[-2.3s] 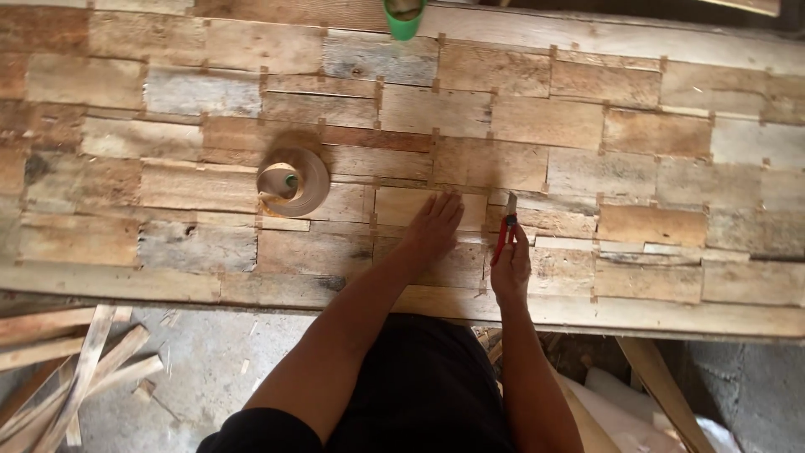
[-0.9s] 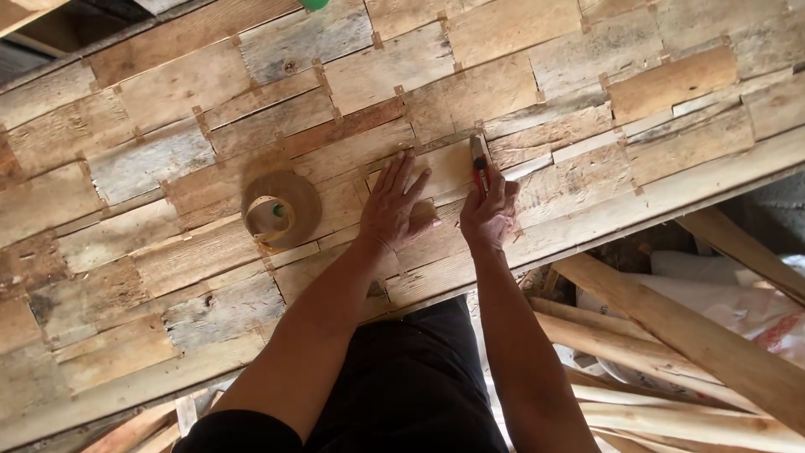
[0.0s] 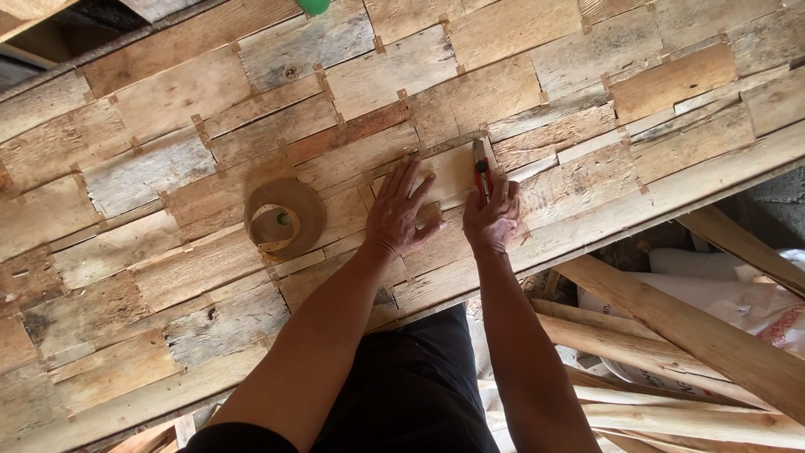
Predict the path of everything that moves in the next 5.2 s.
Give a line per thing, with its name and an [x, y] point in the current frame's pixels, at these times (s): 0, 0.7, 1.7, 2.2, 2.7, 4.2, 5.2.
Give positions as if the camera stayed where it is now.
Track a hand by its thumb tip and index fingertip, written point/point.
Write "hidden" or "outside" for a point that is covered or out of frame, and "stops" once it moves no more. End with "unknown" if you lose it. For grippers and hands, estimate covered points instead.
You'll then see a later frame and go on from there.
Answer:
red utility knife: [482, 170] [479, 169] [479, 167] [476, 169] [471, 174] [463, 172] [461, 174]
left hand: [445, 226]/[431, 170] [444, 219]/[429, 169] [442, 216]/[427, 167] [440, 214]/[427, 165] [439, 213]/[425, 166] [438, 212]/[423, 167] [431, 209]/[422, 166]
right hand: [480, 190]/[493, 176] [475, 188]/[490, 180] [473, 185]/[489, 178] [471, 187]/[485, 183] [467, 191]/[479, 184] [461, 189]/[472, 183] [457, 191]/[470, 187]

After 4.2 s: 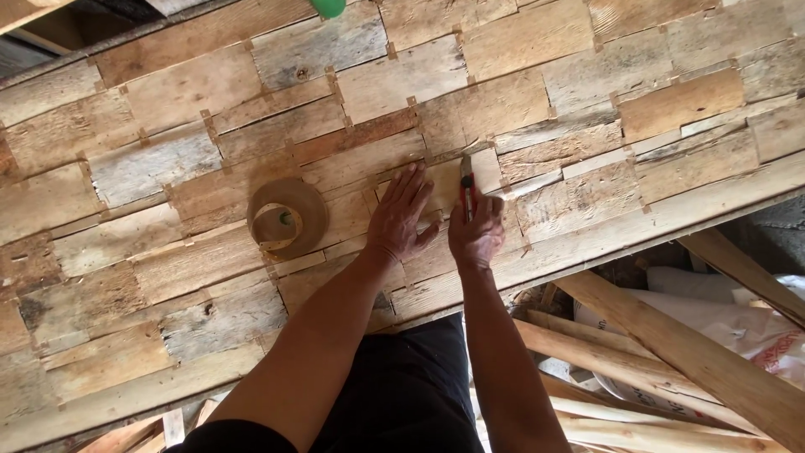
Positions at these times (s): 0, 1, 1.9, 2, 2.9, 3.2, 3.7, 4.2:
red utility knife: [467, 185] [464, 187] [459, 194] [460, 188] [456, 192] [455, 193] [442, 204] [463, 195]
left hand: [440, 223]/[428, 178] [434, 220]/[426, 177] [430, 217]/[423, 183] [430, 217]/[423, 185] [428, 218]/[424, 187] [425, 219]/[424, 188] stops
right hand: [464, 201]/[475, 196] [460, 203]/[473, 199] [452, 212]/[467, 209] [451, 205]/[466, 196] [449, 206]/[465, 196] [449, 209]/[462, 201] [439, 220]/[453, 214] [456, 213]/[472, 206]

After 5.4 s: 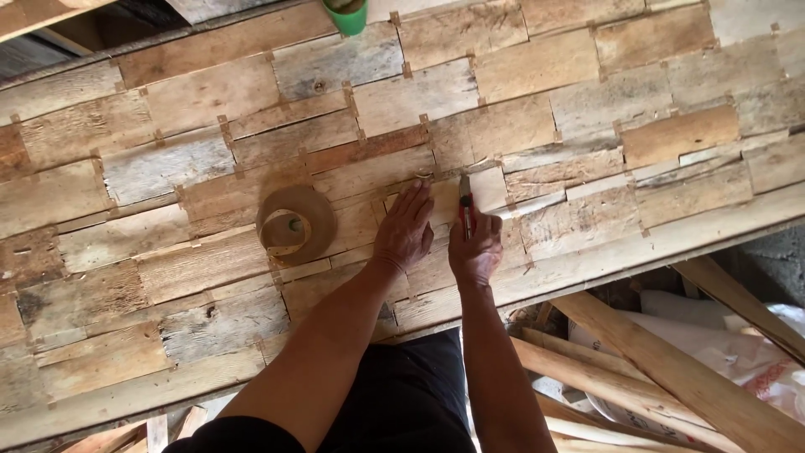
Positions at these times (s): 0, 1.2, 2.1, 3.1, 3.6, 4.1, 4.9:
right hand: [458, 221]/[474, 209] [449, 225]/[461, 221] [454, 225]/[469, 219] [458, 222]/[467, 217] [461, 225]/[476, 216] stops

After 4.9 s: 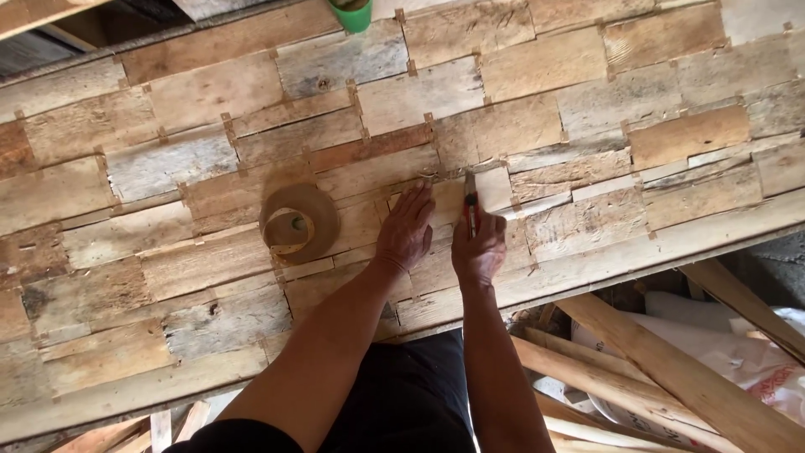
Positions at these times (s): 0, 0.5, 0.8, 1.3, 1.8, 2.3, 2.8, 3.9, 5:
red utility knife: [470, 201] [453, 206] [455, 211] [485, 233] [493, 232] [499, 232] [499, 230] [494, 230] hidden
left hand: [426, 224]/[432, 197] [425, 218]/[431, 195] [417, 214]/[429, 193] [434, 184]/[427, 160] [430, 176]/[437, 181] [418, 198]/[430, 194] [430, 193]/[433, 197] [476, 157]/[478, 154] [532, 177]/[535, 183]
right hand: [465, 215]/[479, 215] [454, 220]/[462, 220] [453, 224]/[464, 218] [477, 248]/[488, 242] [481, 246]/[494, 242] [487, 247]/[499, 241] [489, 246]/[495, 237] [485, 245]/[496, 238] [478, 242]/[487, 240]

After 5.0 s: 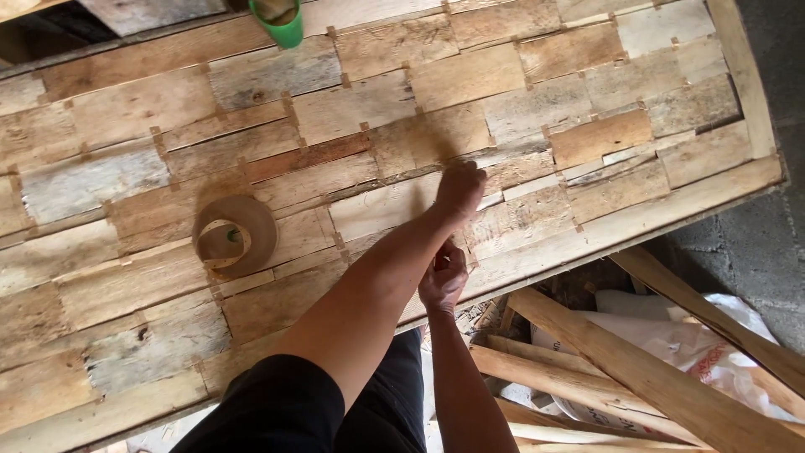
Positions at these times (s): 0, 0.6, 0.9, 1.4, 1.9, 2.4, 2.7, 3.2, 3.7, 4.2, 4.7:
red utility knife: hidden [433, 209] [430, 205] [431, 213] [432, 221] [437, 232] [451, 240] [473, 295] [488, 318] [508, 310] [524, 299]
left hand: [471, 183]/[474, 188] [473, 182]/[472, 185] [468, 176]/[472, 176] [466, 170]/[470, 172] [532, 241]/[545, 236] [396, 194]/[366, 158] [411, 240]/[409, 202] [431, 260]/[440, 214] [436, 218]/[426, 170] [434, 244]/[433, 193] [475, 284]/[464, 228]
right hand: [426, 245]/[434, 243] [420, 247]/[432, 249] [418, 245]/[431, 247] [419, 242]/[434, 240] [422, 243]/[436, 244] [432, 246]/[439, 240] [447, 252]/[447, 246] [467, 305]/[468, 302] [481, 332]/[481, 327] [502, 323]/[502, 315] [520, 312]/[519, 307]

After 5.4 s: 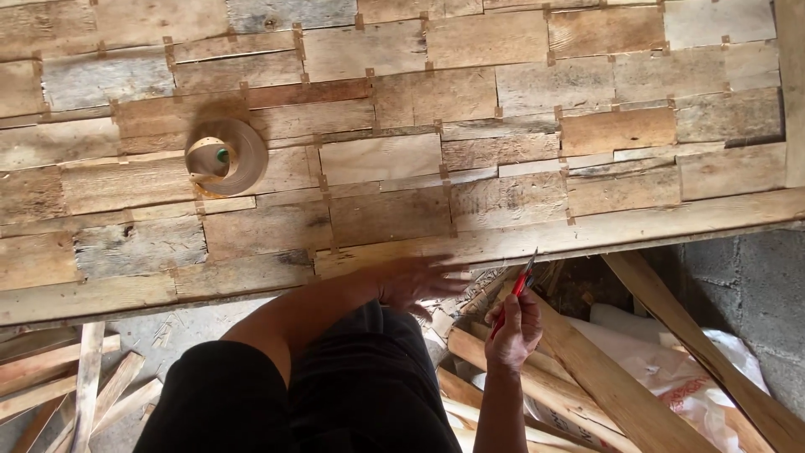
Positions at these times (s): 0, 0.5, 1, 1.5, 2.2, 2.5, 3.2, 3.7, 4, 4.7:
red utility knife: [521, 282] [526, 280] [503, 269] [408, 205] [397, 151] [392, 152] [399, 151] [382, 156] [393, 153] [410, 149]
left hand: [437, 316]/[467, 271] [465, 333]/[490, 294] [448, 279]/[458, 238] [373, 201]/[368, 143] [354, 185]/[348, 129] [354, 189]/[348, 129] [353, 186]/[347, 130] [348, 178]/[345, 130] stops
right hand: [512, 297]/[516, 289] [516, 293]/[519, 286] [490, 282]/[496, 274] [400, 219]/[411, 214] [390, 168]/[402, 160] [384, 169]/[400, 161] [395, 163]/[404, 166] [374, 170]/[392, 167] [385, 167]/[401, 167] [402, 164]/[416, 165]

